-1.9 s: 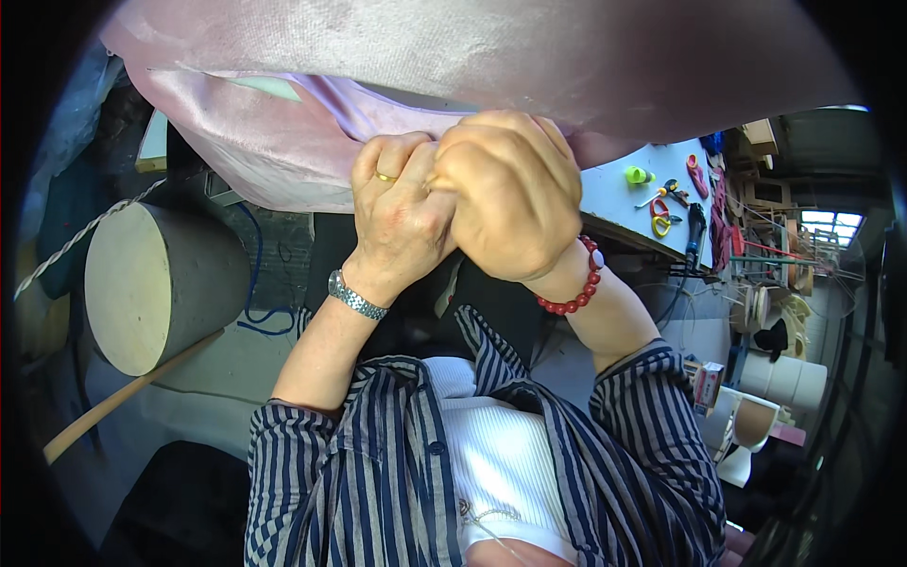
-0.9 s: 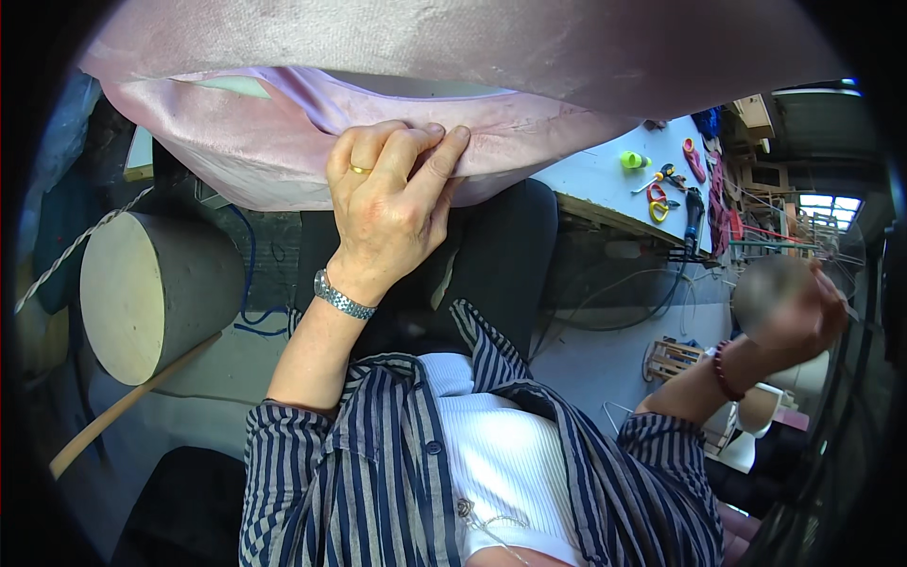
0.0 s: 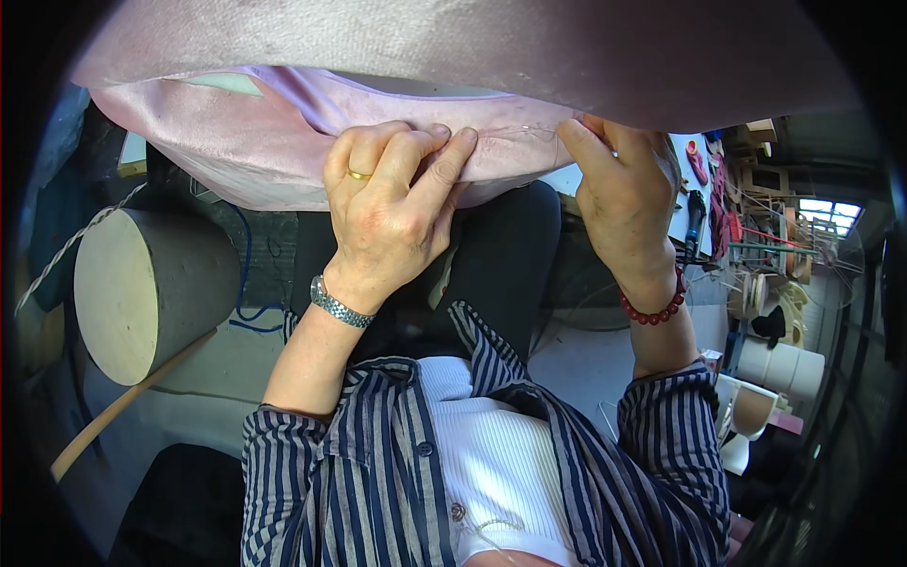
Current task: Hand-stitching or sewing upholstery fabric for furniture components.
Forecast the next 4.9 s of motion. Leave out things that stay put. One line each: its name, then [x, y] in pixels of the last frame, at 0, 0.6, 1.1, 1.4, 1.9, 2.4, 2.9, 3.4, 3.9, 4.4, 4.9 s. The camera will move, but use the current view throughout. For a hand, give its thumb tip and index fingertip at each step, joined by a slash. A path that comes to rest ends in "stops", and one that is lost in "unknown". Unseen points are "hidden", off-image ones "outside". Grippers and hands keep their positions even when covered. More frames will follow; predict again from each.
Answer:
pink velvet upholstery cover: [453, 68] [450, 71] [446, 68] [459, 69] [447, 67] [459, 68] [462, 66] [478, 68] [454, 71] stops
sewing needle with thread: [561, 130] [540, 129] [529, 125] [500, 133] [466, 145] [431, 173] [869, 304] [804, 214] [552, 130] [539, 133] [534, 133]
left hand: [447, 178]/[471, 136] [446, 179]/[472, 135] [443, 182]/[473, 135] [445, 182]/[473, 136] [447, 182]/[468, 139] [452, 185]/[455, 152] [449, 174]/[477, 126] [445, 173]/[479, 128] [446, 175]/[475, 130] stops
right hand: [589, 145]/[562, 120] [569, 124]/[554, 114] [550, 119]/[546, 114] [514, 124]/[527, 116] [493, 141]/[494, 140] [453, 172]/[469, 146] [885, 360]/[875, 360] [794, 237]/[802, 235] [560, 159]/[556, 145] [570, 152]/[544, 136] [559, 133]/[547, 131]

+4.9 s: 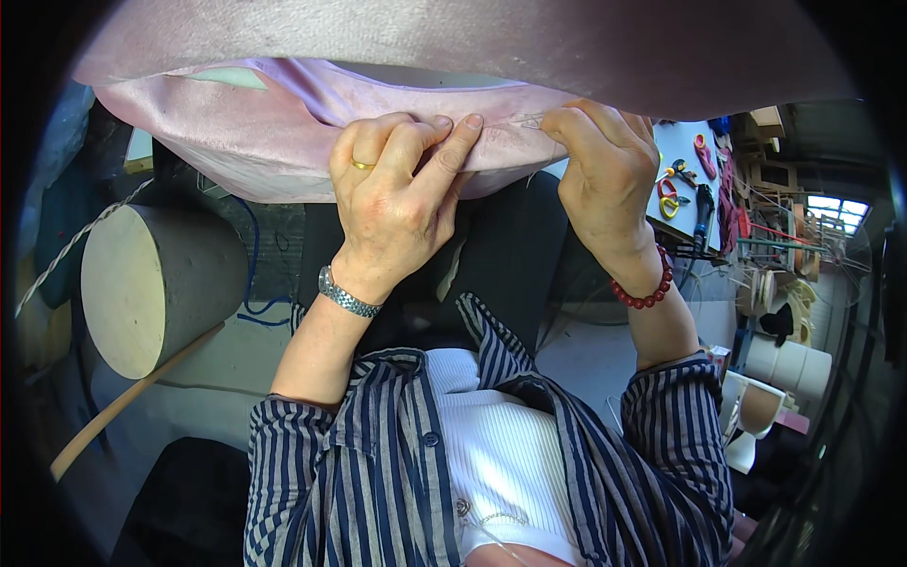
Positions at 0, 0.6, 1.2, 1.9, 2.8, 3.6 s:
sewing needle with thread: [539, 122] [507, 126] [484, 123] [865, 308] [543, 118] [531, 120]
right hand: [564, 122]/[551, 120] [520, 116]/[531, 117] [499, 134]/[483, 115] [882, 355]/[870, 365] [578, 139]/[547, 112] [564, 122]/[547, 117]

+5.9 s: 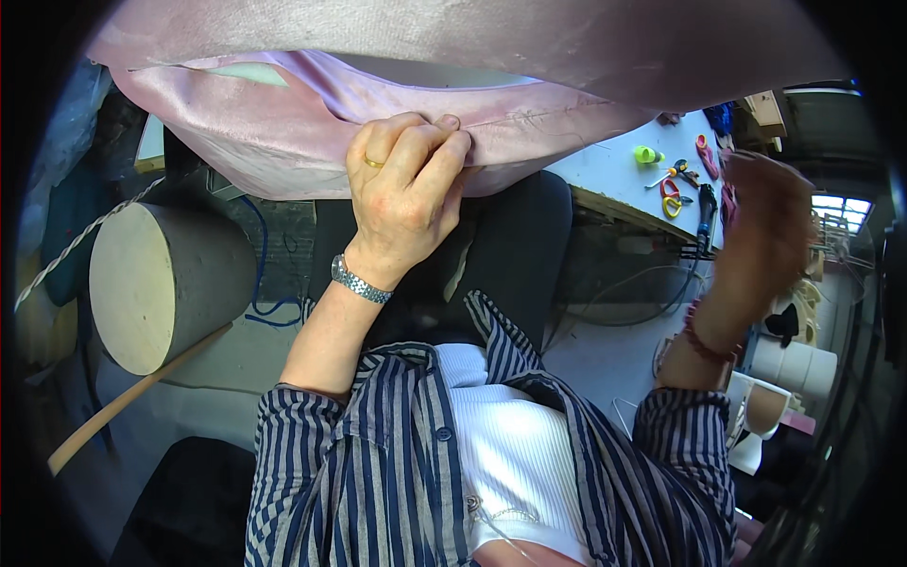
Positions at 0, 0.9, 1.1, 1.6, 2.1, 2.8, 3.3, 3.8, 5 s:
pink velvet upholstery cover: [462, 57] [463, 57] [464, 56] [464, 56] [459, 54] [457, 48] [469, 53] [463, 57] [443, 48]
sewing needle with thread: [728, 156] [542, 121] [537, 124] [507, 125] [473, 126] [830, 248] [851, 442] [628, 204] [464, 136]
left hand: [462, 162]/[476, 135] [464, 166]/[473, 136] [465, 166]/[474, 137] [467, 166]/[472, 137] [463, 168]/[469, 142] [490, 170]/[475, 126] [520, 131]/[474, 135] [485, 121]/[480, 110] [488, 85]/[493, 103]
right hand: [772, 191]/[763, 177] [570, 136]/[553, 127] [561, 131]/[551, 128] [522, 125]/[521, 120] [494, 135]/[484, 120] unknown

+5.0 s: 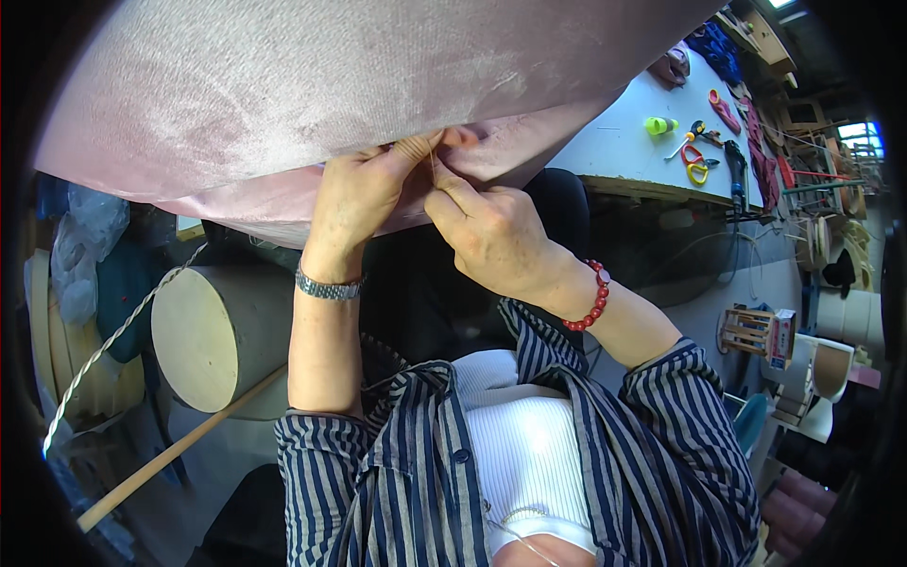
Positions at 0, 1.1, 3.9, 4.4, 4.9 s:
pink velvet upholstery cover: [383, 102] [380, 114] [357, 117] [368, 121] [372, 124]
sewing needle with thread: [434, 167] [432, 190] [447, 222] [443, 225] [654, 293]
left hand: [430, 121]/[445, 132] [406, 135]/[421, 149] [344, 191]/[368, 159] [359, 194]/[378, 167] [361, 191]/[377, 167]
right hand: [442, 215]/[445, 209] [449, 210]/[446, 206] [463, 210]/[456, 213] [461, 212]/[463, 219] [692, 264]/[686, 258]

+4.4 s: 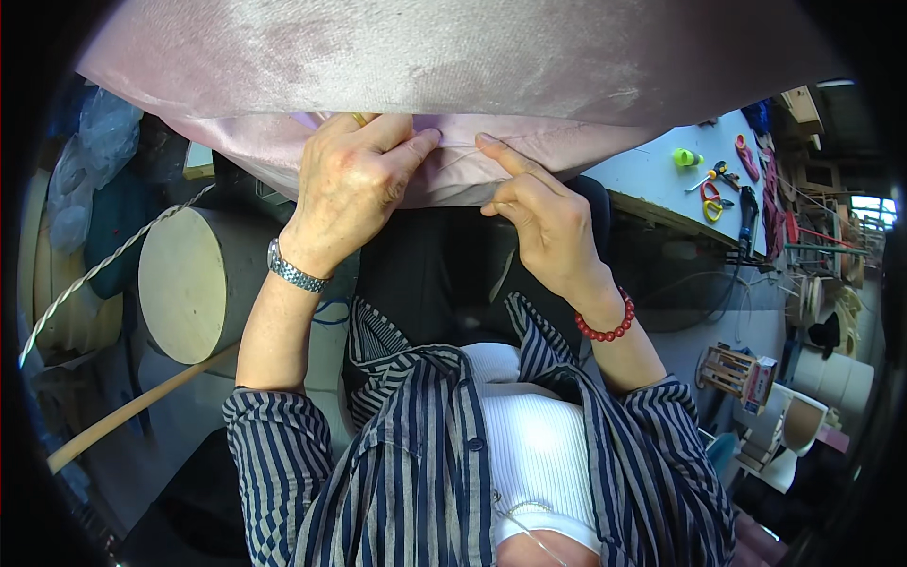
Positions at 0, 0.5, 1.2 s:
sewing needle with thread: [485, 208] [659, 316] [525, 245]
right hand: [505, 199]/[507, 206] [700, 296]/[696, 289] [543, 232]/[550, 237]

